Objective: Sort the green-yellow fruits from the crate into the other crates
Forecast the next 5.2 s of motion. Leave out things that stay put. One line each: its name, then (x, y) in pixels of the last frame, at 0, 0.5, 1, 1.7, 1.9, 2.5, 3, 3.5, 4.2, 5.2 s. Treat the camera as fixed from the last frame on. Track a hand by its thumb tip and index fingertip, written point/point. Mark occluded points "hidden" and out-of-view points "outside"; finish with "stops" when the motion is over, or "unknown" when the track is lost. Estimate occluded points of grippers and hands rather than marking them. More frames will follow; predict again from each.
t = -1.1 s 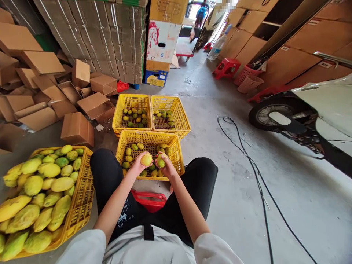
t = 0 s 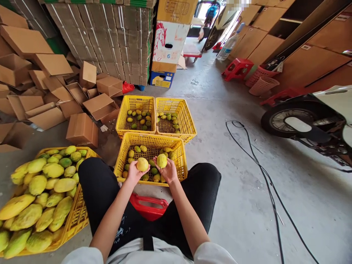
yellow-green lemon: (142, 165) (144, 165) (146, 160) (147, 158) (149, 160) (148, 159) (149, 156) (149, 159) (148, 160) (144, 162)
left hand: (138, 161)/(141, 158) (142, 158)/(144, 159) (143, 154)/(147, 153) (144, 153)/(150, 153) (146, 155)/(152, 153) (146, 154)/(151, 152) (146, 153)/(149, 151) (147, 154)/(149, 151) (146, 153)/(147, 153) (143, 154)/(145, 157)

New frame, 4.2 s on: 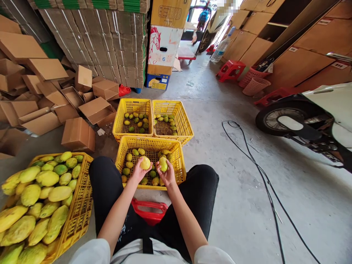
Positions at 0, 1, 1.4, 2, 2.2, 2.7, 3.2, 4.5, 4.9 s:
yellow-green lemon: (145, 164) (142, 166) (148, 166) (139, 166) (141, 166) (141, 167) (140, 163) (142, 164) (145, 165)
left hand: (144, 157)/(145, 157) (140, 158)/(142, 161) (143, 160)/(149, 160) (137, 160)/(138, 160) (138, 161)/(141, 161) (140, 161)/(140, 162) (135, 161)/(140, 157) (139, 157)/(142, 160) (141, 160)/(147, 158)

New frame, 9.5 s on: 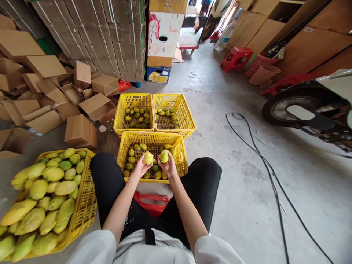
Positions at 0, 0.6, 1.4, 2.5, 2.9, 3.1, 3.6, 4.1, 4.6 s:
yellow-green lemon: (164, 156) (164, 159) (162, 159) (160, 159) (161, 161) (160, 161) (164, 157) (158, 160) (160, 159)
right hand: (167, 152)/(166, 152) (167, 154)/(164, 153) (166, 157)/(164, 152) (163, 156)/(162, 153) (161, 154)/(161, 154) (161, 154)/(161, 153) (166, 153)/(163, 152) (159, 156)/(158, 156) (163, 156)/(160, 155)

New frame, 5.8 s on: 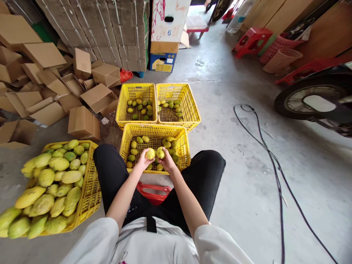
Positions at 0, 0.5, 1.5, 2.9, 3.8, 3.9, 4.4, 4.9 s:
left hand: (149, 149)/(150, 150) (145, 146)/(147, 146) (143, 146)/(149, 142) (146, 147)/(153, 145) stops
right hand: (161, 146)/(160, 151) (166, 148)/(165, 145) (168, 147)/(167, 144) (166, 147)/(164, 144) stops

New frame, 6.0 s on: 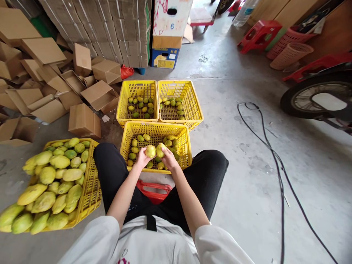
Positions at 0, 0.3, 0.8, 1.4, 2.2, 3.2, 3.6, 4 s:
left hand: (147, 147)/(150, 145) (153, 149)/(150, 148) (147, 145)/(149, 145) (149, 148)/(151, 146) (155, 151)/(152, 148) stops

